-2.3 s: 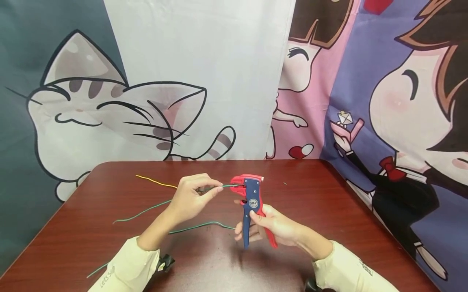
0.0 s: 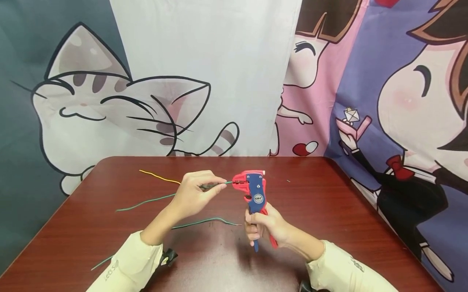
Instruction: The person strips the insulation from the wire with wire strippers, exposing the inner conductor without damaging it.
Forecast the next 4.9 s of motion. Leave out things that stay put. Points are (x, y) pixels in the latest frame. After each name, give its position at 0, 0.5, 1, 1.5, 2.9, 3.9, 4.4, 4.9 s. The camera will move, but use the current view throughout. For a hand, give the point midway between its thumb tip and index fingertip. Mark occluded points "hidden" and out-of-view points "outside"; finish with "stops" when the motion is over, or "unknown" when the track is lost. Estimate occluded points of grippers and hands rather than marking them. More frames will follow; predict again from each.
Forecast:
red and blue wire stripper: (258, 199) (259, 199) (261, 200) (261, 205) (260, 211) (264, 194) (266, 200) hidden
green wire: (174, 195) (173, 194) (173, 193) (173, 193) (178, 200) (175, 190) (178, 189) (145, 173)
left hand: (226, 186) (224, 185) (223, 187) (225, 188) (217, 188) (218, 187) (214, 184) (168, 168)
right hand: (248, 223) (248, 216) (251, 221) (251, 226) (252, 231) (259, 215) (260, 223) unknown

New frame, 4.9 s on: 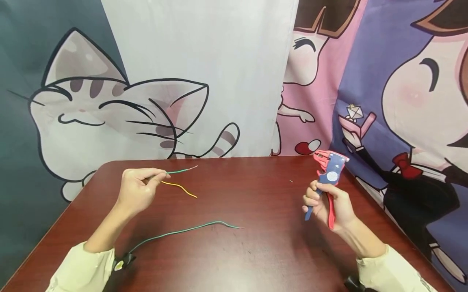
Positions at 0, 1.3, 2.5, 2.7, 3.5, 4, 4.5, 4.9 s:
red and blue wire stripper: hidden (317, 187) (305, 193) (303, 193) (301, 202) (298, 205) (296, 207) (295, 208)
green wire: (143, 179) (157, 188) (165, 199) (166, 201) (170, 215) (169, 219) (169, 226) (169, 227)
left hand: (167, 173) (184, 184) (194, 192) (196, 197) (205, 214) (205, 220) (204, 223) (202, 216)

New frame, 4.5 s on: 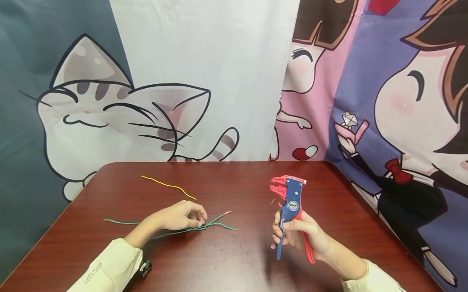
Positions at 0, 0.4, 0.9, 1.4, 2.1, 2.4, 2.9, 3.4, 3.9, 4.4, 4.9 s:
red and blue wire stripper: (292, 207) (292, 208) (291, 210) (287, 211) (286, 212) (287, 212) (288, 212) (285, 212) (279, 211) (275, 211) (271, 209)
yellow wire: (169, 186) (169, 186) (169, 186) (169, 186) (169, 183) (171, 184) (163, 194) (164, 195) (165, 197) (174, 195) (183, 194)
left hand: (203, 224) (201, 217) (195, 205) (190, 200) (185, 196) (184, 198) (184, 199) (187, 198) (190, 191) (199, 186) (209, 188)
right hand: (281, 225) (280, 226) (279, 229) (276, 230) (276, 232) (276, 232) (276, 232) (274, 231) (270, 231) (266, 231) (262, 229)

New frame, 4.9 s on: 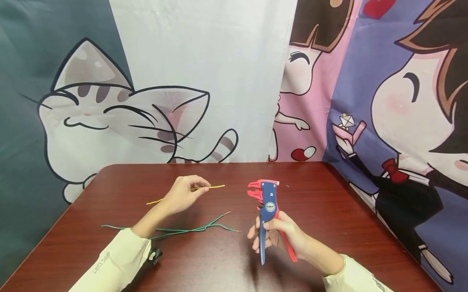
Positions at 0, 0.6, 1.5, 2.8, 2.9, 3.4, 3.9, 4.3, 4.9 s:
yellow wire: (184, 192) (196, 193) (208, 199) stops
left hand: (208, 189) (220, 190) (234, 197) (232, 197) (232, 197) (233, 200) (235, 197) stops

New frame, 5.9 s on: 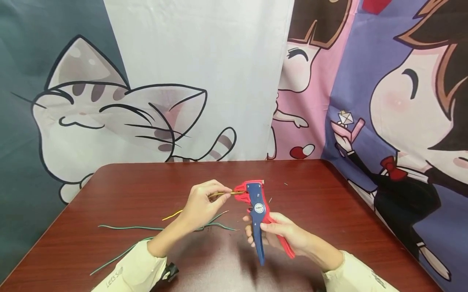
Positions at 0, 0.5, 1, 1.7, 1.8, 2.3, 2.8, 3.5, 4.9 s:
red and blue wire stripper: (259, 209) (262, 209) (264, 209) (263, 209) (265, 210) (266, 209) (264, 208) (268, 204) (271, 200)
yellow wire: (204, 199) (205, 199) (204, 199) (205, 198) (205, 199) (207, 201) (202, 200) (185, 194) (174, 193)
left hand: (231, 195) (230, 195) (231, 196) (231, 195) (232, 195) (234, 197) (230, 198) (211, 191) (202, 188)
right hand: (251, 224) (252, 224) (256, 234) (256, 232) (256, 234) (255, 232) (257, 232) (260, 224) (262, 221)

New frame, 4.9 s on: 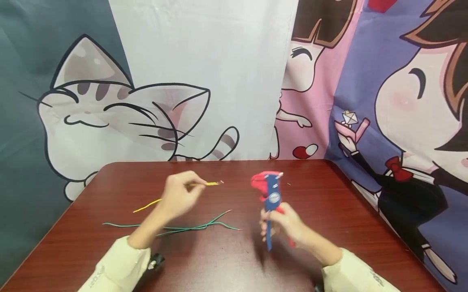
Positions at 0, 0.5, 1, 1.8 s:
red and blue wire stripper: (273, 200) (283, 194) (278, 195) (269, 211)
yellow wire: (177, 192) (172, 193) (177, 202) (180, 208)
left hand: (205, 187) (195, 186) (202, 196) (204, 203)
right hand: (265, 221) (276, 204) (274, 204) (270, 217)

